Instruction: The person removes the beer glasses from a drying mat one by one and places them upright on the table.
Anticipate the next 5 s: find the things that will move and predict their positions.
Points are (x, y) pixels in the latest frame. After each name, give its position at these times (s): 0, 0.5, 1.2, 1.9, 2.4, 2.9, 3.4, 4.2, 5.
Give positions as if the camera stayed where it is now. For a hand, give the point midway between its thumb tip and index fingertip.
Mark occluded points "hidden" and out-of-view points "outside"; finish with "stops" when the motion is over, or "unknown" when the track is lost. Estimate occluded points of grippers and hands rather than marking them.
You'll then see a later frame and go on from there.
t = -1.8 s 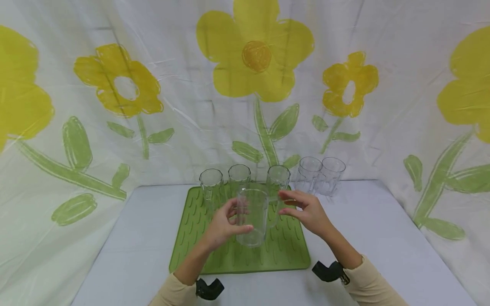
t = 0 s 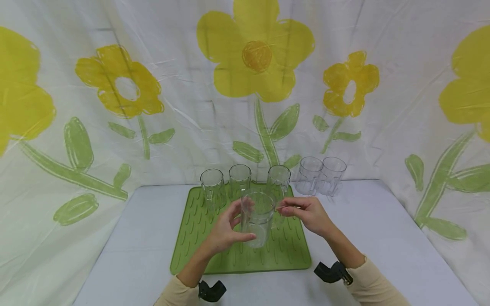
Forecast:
clear glass beer mug: (257, 219) (256, 216) (260, 210) (272, 196) (288, 181) (304, 168) (318, 161) (343, 155) (359, 154)
left hand: (250, 218) (249, 215) (248, 214) (239, 217) (225, 223) (208, 226) (198, 232) (184, 246) (181, 254)
right hand: (278, 208) (277, 206) (282, 202) (295, 193) (310, 182) (325, 173) (339, 169) (362, 163) (375, 163)

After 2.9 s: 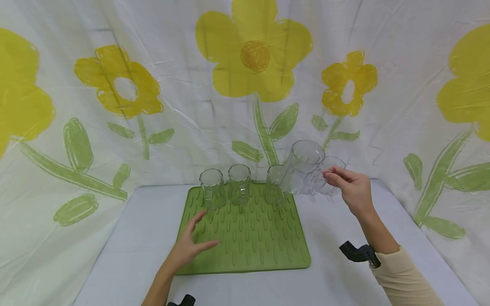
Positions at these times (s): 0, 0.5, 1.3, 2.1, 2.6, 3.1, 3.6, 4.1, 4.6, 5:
clear glass beer mug: (302, 167) (316, 161) (341, 155) (358, 153) (366, 154) (368, 159) (358, 174) (352, 177) stops
left hand: (207, 226) (197, 232) (184, 246) (181, 254) stops
right hand: (324, 173) (337, 169) (361, 162) (374, 162) (381, 163) (382, 168) (369, 181) (361, 186) stops

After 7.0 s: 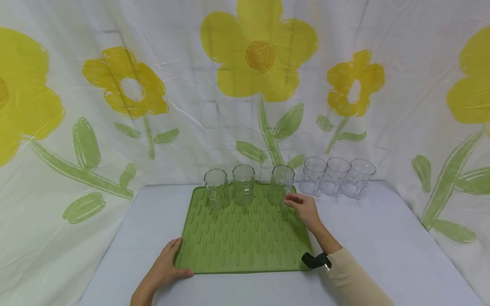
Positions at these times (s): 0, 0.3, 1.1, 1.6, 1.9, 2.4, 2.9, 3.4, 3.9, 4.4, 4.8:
clear glass beer mug: (281, 185) (282, 186) (281, 186) (279, 184) (278, 182) (278, 186) (272, 197) (265, 207) (266, 206) (269, 201) (268, 198)
right hand: (282, 199) (283, 199) (290, 195) (291, 193) (292, 193) (296, 196) (291, 207) (285, 214) (286, 213) (289, 209) (289, 208)

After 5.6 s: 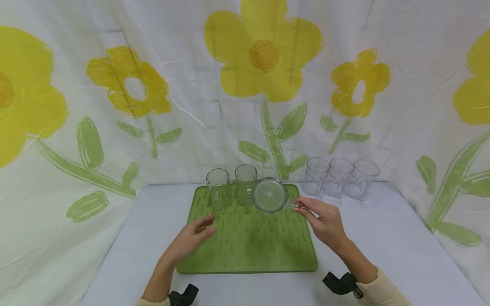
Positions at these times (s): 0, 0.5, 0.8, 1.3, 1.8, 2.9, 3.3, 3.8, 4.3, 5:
clear glass beer mug: (269, 196) (266, 203) (264, 202) (259, 205) (258, 208) (256, 210) (256, 211) (255, 212) (256, 212) (256, 217)
left hand: (212, 221) (225, 205) (231, 200) (240, 196) (247, 199) (249, 202) (248, 202) (248, 207) (250, 210) (251, 214)
right hand: (292, 206) (288, 212) (287, 213) (280, 218) (278, 220) (275, 223) (275, 225) (272, 230) (271, 221) (278, 211)

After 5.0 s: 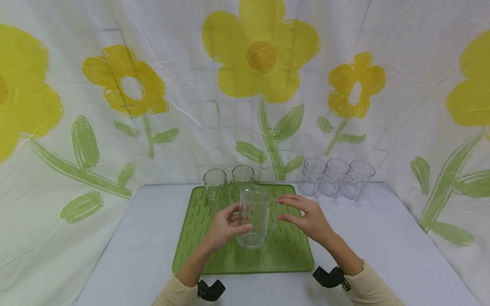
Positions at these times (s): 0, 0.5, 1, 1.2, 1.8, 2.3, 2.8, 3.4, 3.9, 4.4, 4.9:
clear glass beer mug: (253, 218) (256, 222) (260, 223) (260, 224) (262, 226) (266, 227) (275, 221) (288, 205) (299, 199) (311, 199) (319, 201)
left hand: (248, 215) (249, 221) (252, 226) (252, 226) (253, 229) (255, 231) (244, 232) (222, 229) (208, 232) (200, 234) (190, 237)
right hand: (275, 211) (278, 209) (279, 212) (280, 213) (282, 216) (286, 218) (297, 215) (308, 208) (318, 205) (328, 205) (336, 208)

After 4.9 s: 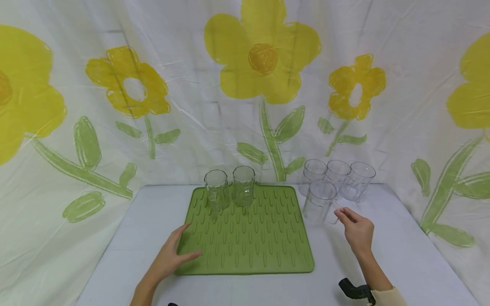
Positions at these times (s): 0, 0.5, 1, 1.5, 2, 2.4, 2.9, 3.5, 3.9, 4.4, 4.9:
left hand: (191, 237) (183, 247) (183, 252) stops
right hand: (336, 209) (339, 212) (339, 213) (338, 215) (339, 215) (339, 205) (317, 197) (277, 196) (256, 197) (241, 199) (243, 201)

